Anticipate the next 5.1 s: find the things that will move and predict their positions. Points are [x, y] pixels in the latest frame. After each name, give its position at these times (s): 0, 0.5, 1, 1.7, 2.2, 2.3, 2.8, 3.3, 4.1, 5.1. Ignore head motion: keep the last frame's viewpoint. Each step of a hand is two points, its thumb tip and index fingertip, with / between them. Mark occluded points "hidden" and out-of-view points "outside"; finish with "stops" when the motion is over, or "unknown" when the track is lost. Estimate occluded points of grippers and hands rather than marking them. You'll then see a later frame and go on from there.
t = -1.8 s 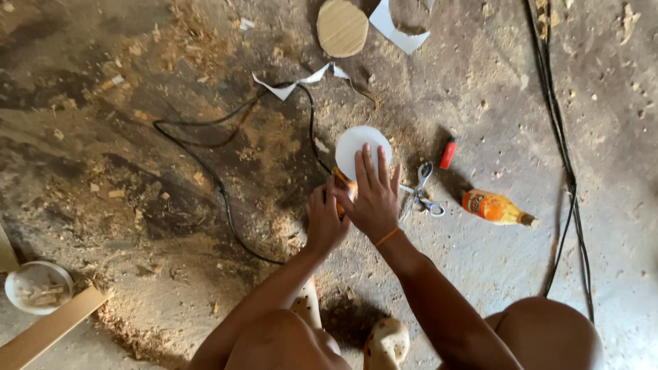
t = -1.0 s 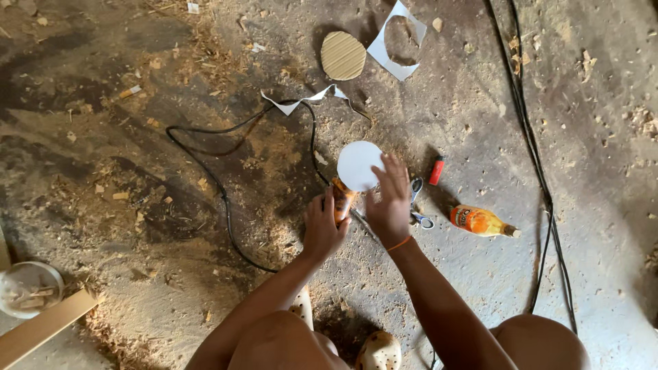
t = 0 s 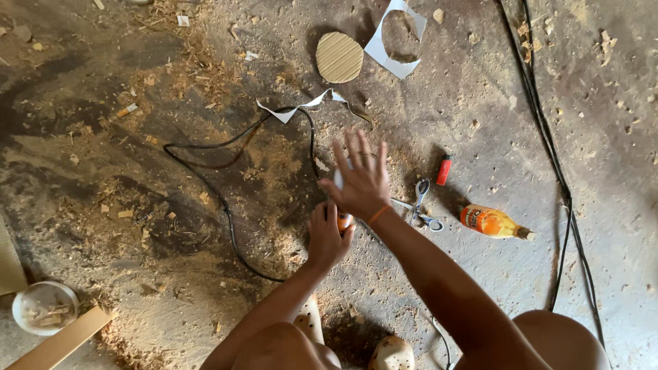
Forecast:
round cardboard disc with one white face and one glossy brown face: [354, 179] [360, 167] [360, 187] [360, 200] stops
left hand: [353, 228]/[334, 198] [351, 226]/[330, 195] [351, 227]/[331, 190] [410, 327]/[410, 320] [406, 333]/[405, 328] [403, 326]/[402, 328] [311, 306]/[309, 311] [231, 322]/[233, 322] outside outside
right hand: [320, 176]/[335, 137] [324, 165]/[344, 124] [339, 211]/[349, 173] [397, 264]/[402, 262] [385, 277]/[390, 280] [378, 286]/[384, 285] [318, 368]/[313, 350] [264, 361]/[250, 349] [291, 281]/[290, 267] [380, 224]/[394, 232]

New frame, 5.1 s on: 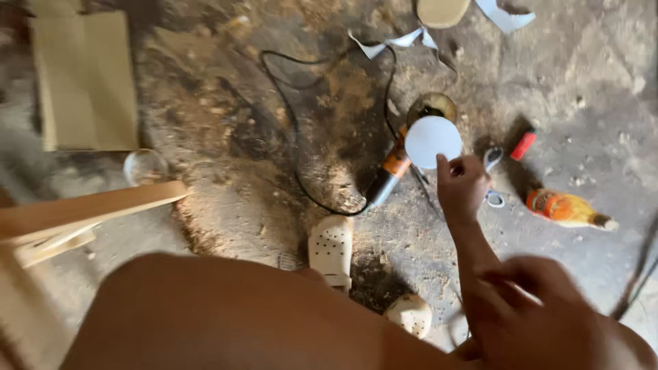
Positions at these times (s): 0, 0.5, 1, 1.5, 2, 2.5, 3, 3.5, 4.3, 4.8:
round cardboard disc with one white face and one glossy brown face: [433, 143] [410, 142] [412, 148] [424, 152] [436, 146] [410, 125] [410, 128] [409, 130] [422, 155] [403, 156]
left hand: [371, 268]/[383, 270] [386, 119]/[394, 125] [381, 141]/[396, 115] [389, 110]/[428, 119] [366, 93]/[393, 96] [353, 96]/[367, 94] [353, 99]/[366, 96] [350, 107]/[365, 105] [386, 112]/[428, 130] [378, 120]/[422, 145]
right hand: [433, 160]/[446, 172] [398, 160]/[433, 140] [394, 162]/[428, 139] [478, 143]/[419, 128] [479, 152]/[438, 133] [385, 146]/[425, 113] [386, 150]/[416, 118] [388, 148]/[409, 126] [478, 154]/[418, 138] [456, 155]/[391, 152]

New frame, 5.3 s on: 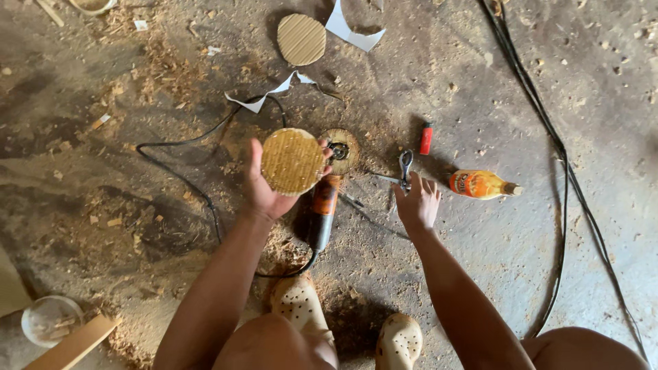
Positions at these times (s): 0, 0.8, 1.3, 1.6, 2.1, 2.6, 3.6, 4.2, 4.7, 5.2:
round cardboard disc with one white face and one glossy brown face: [292, 161] [315, 158] [322, 160] [323, 160] [326, 161] [323, 160] [325, 159] [328, 161] stops
scissors with blue and white handles: [403, 182] [366, 167] [362, 164] [361, 165] [367, 178] [364, 182] [364, 187] [374, 172] [367, 177] [367, 191]
left hand: [248, 139]/[303, 135] [291, 128]/[338, 136] [303, 131]/[338, 135] [305, 132]/[337, 133] [311, 138]/[334, 134] [303, 137]/[325, 128] [308, 147]/[329, 135] [308, 130]/[340, 132] [313, 134]/[340, 132] [314, 140]/[335, 134]
right hand: [395, 187]/[411, 175] [374, 171]/[382, 169] [374, 166]/[380, 172] [369, 171]/[380, 176] [372, 181]/[382, 184] [363, 186]/[375, 187] [364, 192]/[371, 195] [381, 180]/[387, 178] [375, 185]/[385, 186] [367, 193]/[374, 197]

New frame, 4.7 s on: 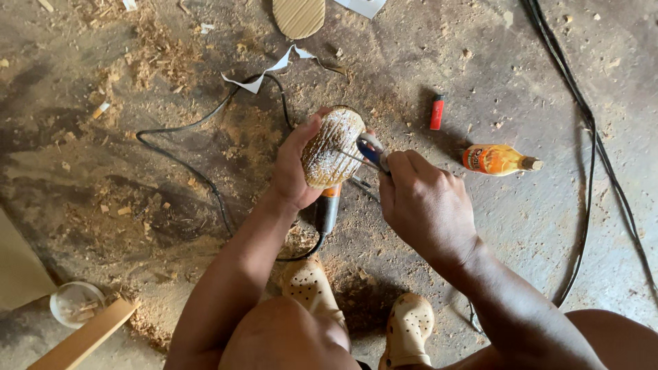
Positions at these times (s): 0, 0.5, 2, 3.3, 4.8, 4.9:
round cardboard disc with one white face and one glossy brown face: [333, 147] [336, 146] [339, 149] [343, 159] stops
scissors with blue and white handles: [375, 163] [376, 178] [382, 166] [379, 173] [383, 172] [378, 184]
left hand: [316, 118]/[346, 113] [316, 124]/[340, 117] [315, 117]/[364, 121] [329, 124]/[367, 136] stops
right hand: [383, 172]/[394, 173] [375, 180]/[383, 184] [387, 178]/[398, 186] [396, 181]/[404, 182] [406, 167]/[412, 177] [399, 180]/[403, 183]

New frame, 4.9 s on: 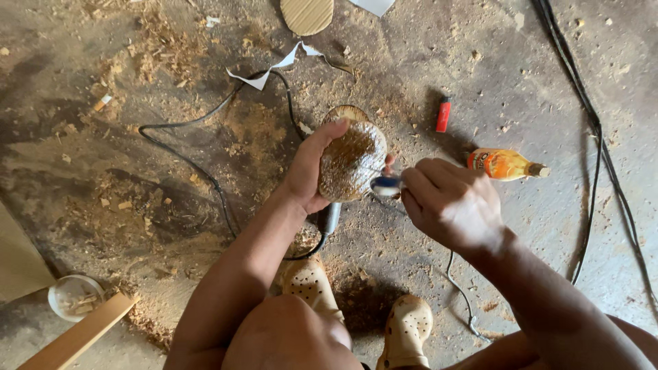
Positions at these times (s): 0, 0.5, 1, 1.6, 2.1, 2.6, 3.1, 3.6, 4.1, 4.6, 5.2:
scissors with blue and white handles: [386, 184] [386, 180] [389, 183] [392, 181] [422, 166] [389, 179] [388, 174] [387, 166] stops
left hand: [343, 122]/[378, 138] [345, 124]/[381, 144] [341, 124]/[377, 144] [344, 126]/[377, 145] [338, 124]/[374, 140] [327, 131]/[353, 119] [324, 129]/[352, 121] [330, 129]/[356, 121] [330, 127]/[356, 120] [331, 127]/[359, 120] [330, 126]/[361, 119]
right hand: [407, 181]/[412, 184] [411, 172]/[417, 188] [413, 175]/[417, 186] [416, 171]/[422, 183] [425, 168]/[427, 167] [390, 186]/[405, 191] [394, 186]/[408, 190] [393, 177]/[405, 181] [398, 174]/[407, 182] [403, 173]/[408, 179] [400, 181]/[410, 181]

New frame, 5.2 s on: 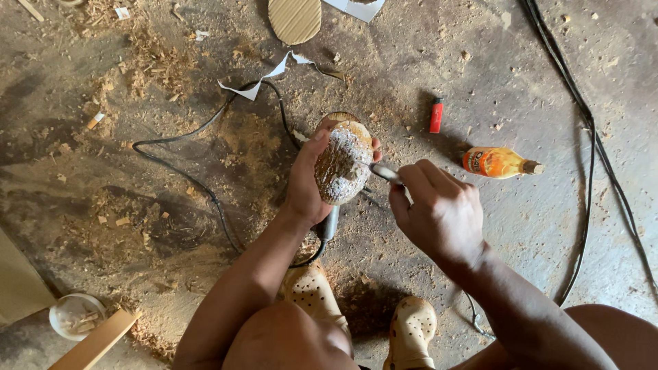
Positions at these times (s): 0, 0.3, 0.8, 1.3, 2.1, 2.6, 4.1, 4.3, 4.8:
scissors with blue and white handles: [385, 173] [382, 177] [381, 181] [385, 179] [382, 179] [387, 168] [409, 182] stops
left hand: [325, 135]/[355, 127] [327, 134]/[358, 127] [325, 130]/[366, 135] [327, 134]/[366, 136] [327, 136]/[357, 133] [328, 140]/[352, 130] [331, 139]/[358, 133] [345, 145]/[365, 144] [344, 149]/[363, 142]
right hand: [397, 187]/[407, 187] [397, 180]/[402, 188] [398, 190]/[409, 193] [398, 188]/[406, 192] [394, 194]/[405, 194] [395, 184]/[407, 185] [356, 172]/[358, 163] [354, 170]/[357, 168] [376, 153]/[376, 155]

